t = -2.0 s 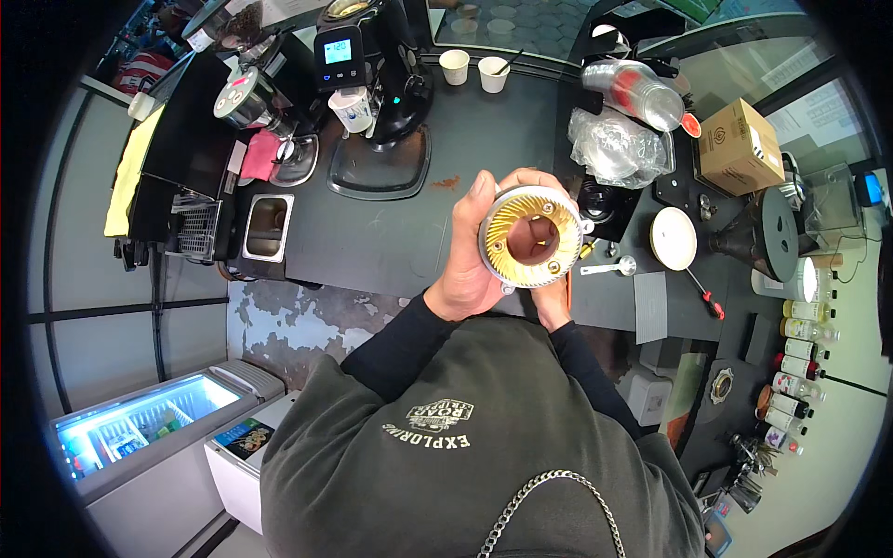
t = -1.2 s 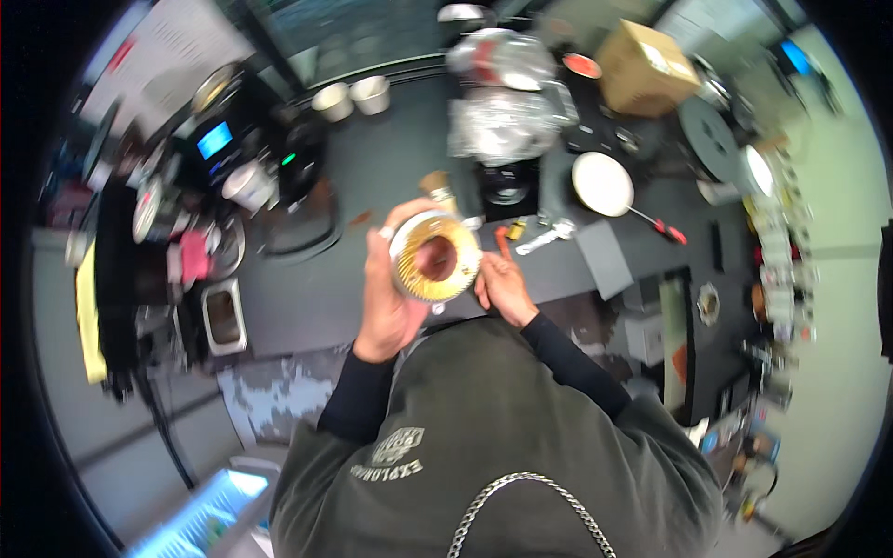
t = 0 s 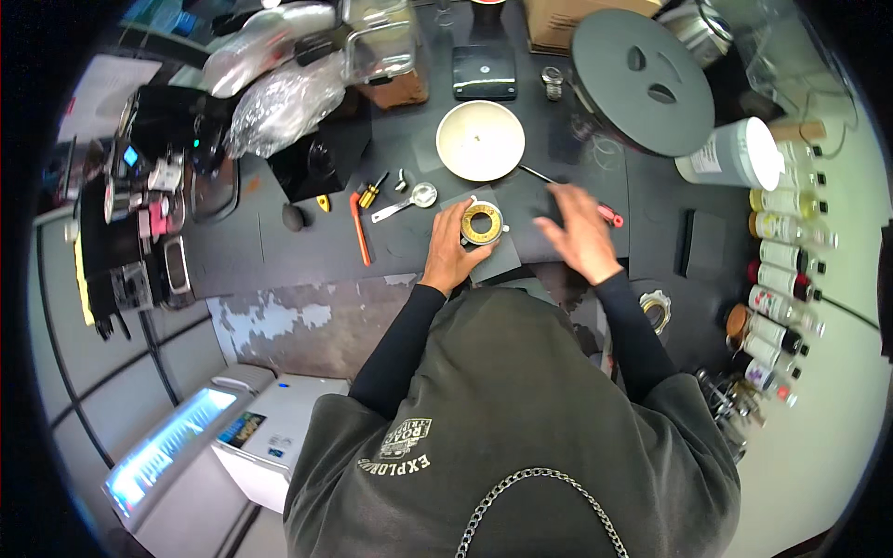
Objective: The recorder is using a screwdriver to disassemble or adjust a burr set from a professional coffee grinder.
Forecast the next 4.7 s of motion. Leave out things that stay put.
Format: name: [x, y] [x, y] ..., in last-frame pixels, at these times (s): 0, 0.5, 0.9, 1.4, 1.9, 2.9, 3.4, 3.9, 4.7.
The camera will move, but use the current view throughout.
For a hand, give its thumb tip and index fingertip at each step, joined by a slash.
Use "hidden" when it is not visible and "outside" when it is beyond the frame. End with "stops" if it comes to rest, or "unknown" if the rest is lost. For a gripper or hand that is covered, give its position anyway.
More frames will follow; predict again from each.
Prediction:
gold burr in silver carrier: [481, 223] [487, 226] [493, 226] [495, 225] [499, 226] [519, 224] [498, 223] stops
long red and black screwdriver: [575, 197] [575, 236] [549, 260] [548, 247] [524, 220] [560, 222] [546, 216] [549, 226] [527, 214]
left hand: [490, 244]/[470, 199] [503, 243]/[477, 197] [508, 244]/[488, 198] [507, 242]/[489, 199] [511, 243]/[490, 197] [527, 239]/[511, 197] [510, 244]/[495, 201] stops
right hand: [541, 226]/[554, 185] [586, 250]/[586, 249] [563, 275]/[573, 294] [564, 255]/[578, 280] [547, 216]/[550, 244] [554, 228]/[601, 242] [545, 228]/[594, 231] [550, 234]/[592, 233] [532, 220]/[568, 215]

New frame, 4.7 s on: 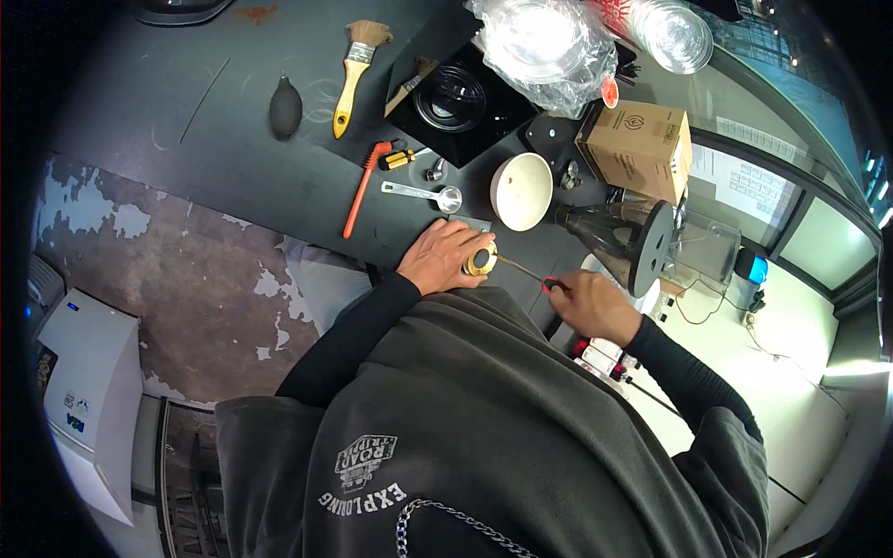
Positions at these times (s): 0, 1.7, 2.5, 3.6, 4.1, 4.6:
long red and black screwdriver: [544, 282] [546, 292] [543, 278] [536, 298] [544, 296] [544, 299]
right hand: [551, 291]/[565, 296] [544, 299]/[566, 308] [553, 296]/[554, 275] [536, 295]/[544, 318] [540, 298]/[556, 317] [541, 299]/[563, 317]

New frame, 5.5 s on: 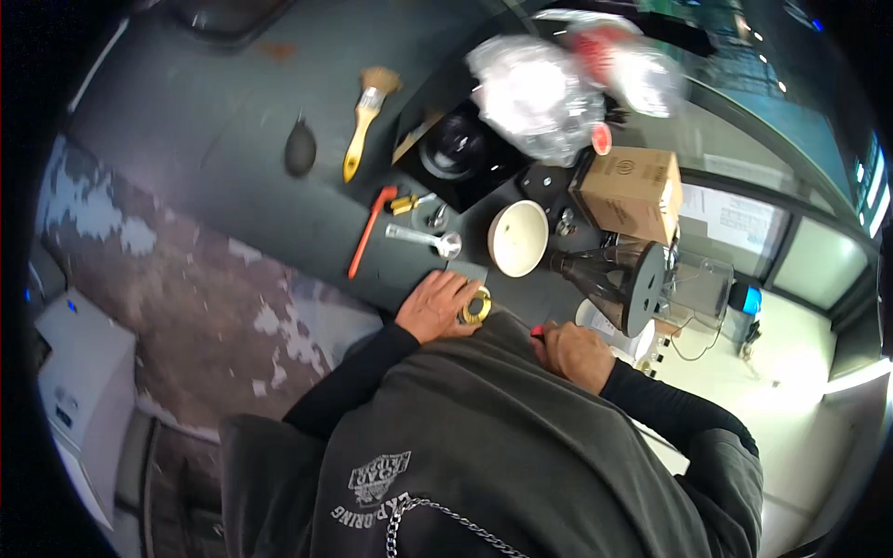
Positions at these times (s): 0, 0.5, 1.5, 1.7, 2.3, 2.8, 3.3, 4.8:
gold burr in silver carrier: [474, 306] [465, 298] [462, 319] [461, 309] [467, 304] [470, 306] stops
left hand: [474, 325]/[477, 284] [458, 315]/[476, 271] [453, 333]/[470, 292] [452, 327]/[467, 287] [467, 322]/[469, 279] [466, 324]/[472, 281] [469, 326]/[469, 286] [473, 328]/[476, 285]
right hand: [534, 338]/[553, 337] [537, 339]/[543, 325] [557, 349]/[558, 349] [552, 358]/[553, 354] [549, 354]/[546, 349] [553, 345]/[551, 345] [556, 344]/[552, 345] [539, 332]/[544, 358]

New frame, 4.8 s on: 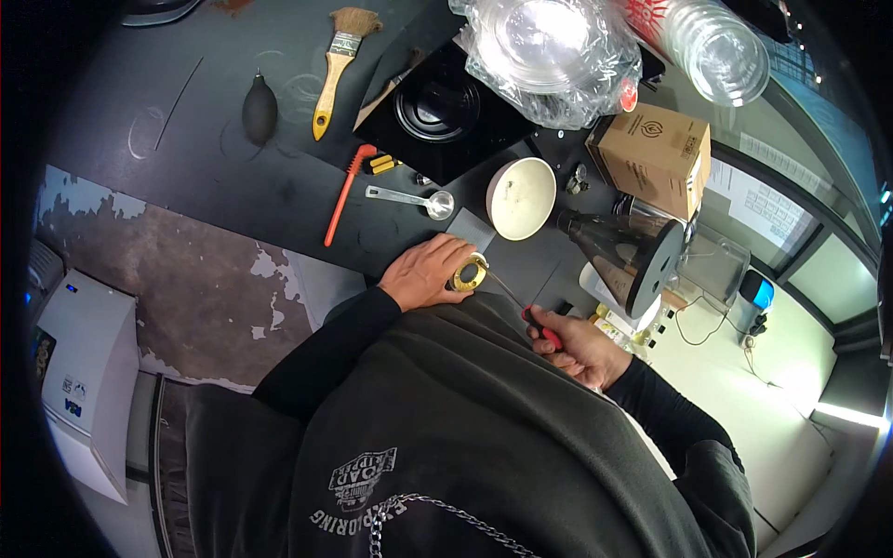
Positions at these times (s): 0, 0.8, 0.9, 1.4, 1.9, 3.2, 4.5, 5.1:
long red and black screwdriver: [529, 314] [530, 311] [531, 310] [530, 309] [533, 305] [485, 354] [445, 371] [490, 331]
left hand: [466, 290]/[472, 245] [468, 296]/[474, 250] [469, 297]/[475, 249] [469, 295]/[475, 247] [470, 290]/[475, 243] [435, 274]/[450, 218] [410, 336]/[408, 307] [434, 295]/[438, 253]
right hand: [537, 306]/[538, 335] [532, 305]/[539, 343] [532, 304]/[540, 343] [530, 303]/[546, 345] [530, 303]/[549, 327] [475, 380]/[473, 346] [438, 393]/[429, 369] [472, 355]/[468, 333]

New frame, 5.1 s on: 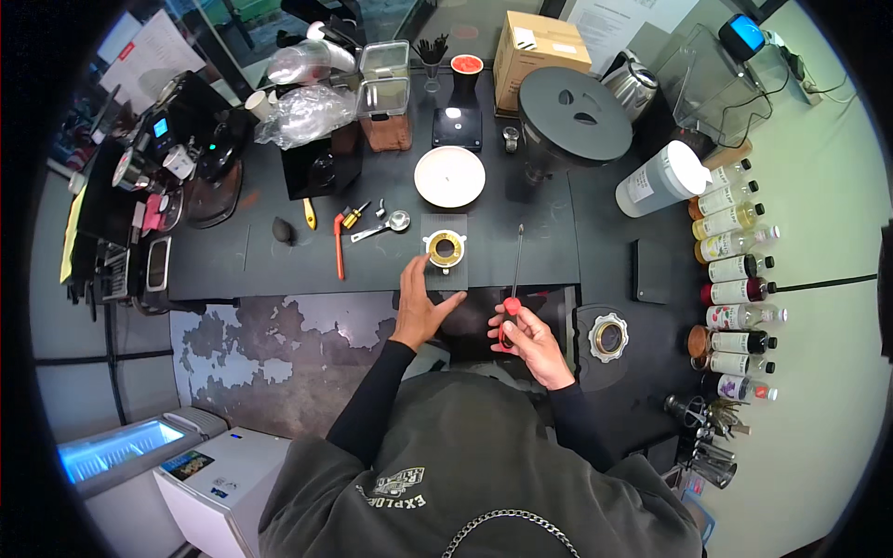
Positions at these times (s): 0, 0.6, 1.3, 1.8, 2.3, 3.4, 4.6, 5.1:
long red and black screwdriver: [513, 294] [492, 269] [527, 236] stops
left hand: [459, 296]/[427, 255] [452, 285]/[430, 232] stops
right hand: [506, 324]/[497, 308] [482, 294]/[479, 278] [517, 249]/[522, 255] stops

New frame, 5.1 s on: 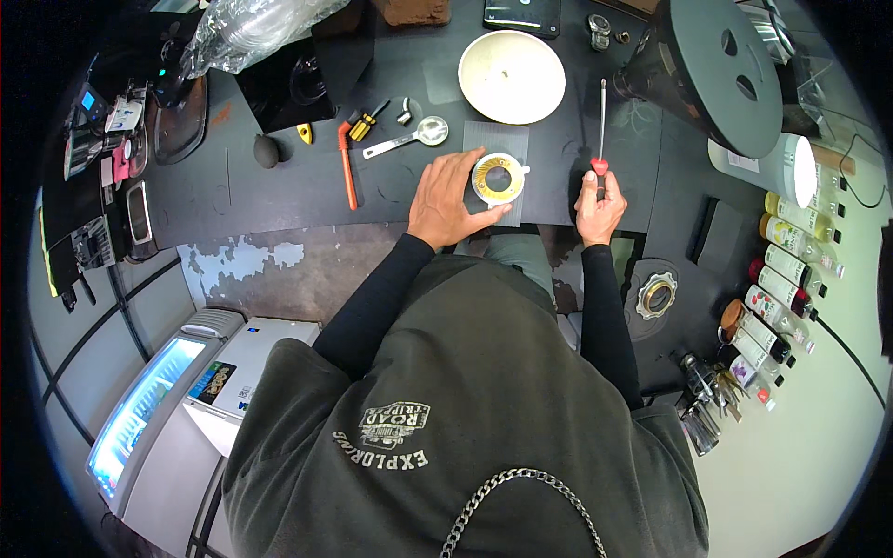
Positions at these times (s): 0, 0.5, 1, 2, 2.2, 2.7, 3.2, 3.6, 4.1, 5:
long red and black screwdriver: [601, 158] [601, 157] [601, 157] [602, 157] [601, 158] [596, 156] [595, 157] [598, 153] [537, 237] [555, 350]
left hand: [502, 207]/[481, 149] [502, 208]/[481, 150] [502, 208]/[481, 150] [503, 206]/[482, 149] [503, 207]/[482, 150] [498, 204]/[478, 150] [496, 207]/[494, 162] [498, 206]/[495, 165] [502, 195]/[505, 160] [533, 366]/[538, 347]
right hand: [587, 171]/[588, 179] [587, 170]/[588, 177] [587, 171]/[588, 178] [588, 170]/[588, 177] [588, 171]/[589, 179] [583, 170]/[586, 178] [581, 171]/[585, 179] [585, 168]/[587, 173] [533, 260]/[535, 250] [549, 370]/[553, 351]

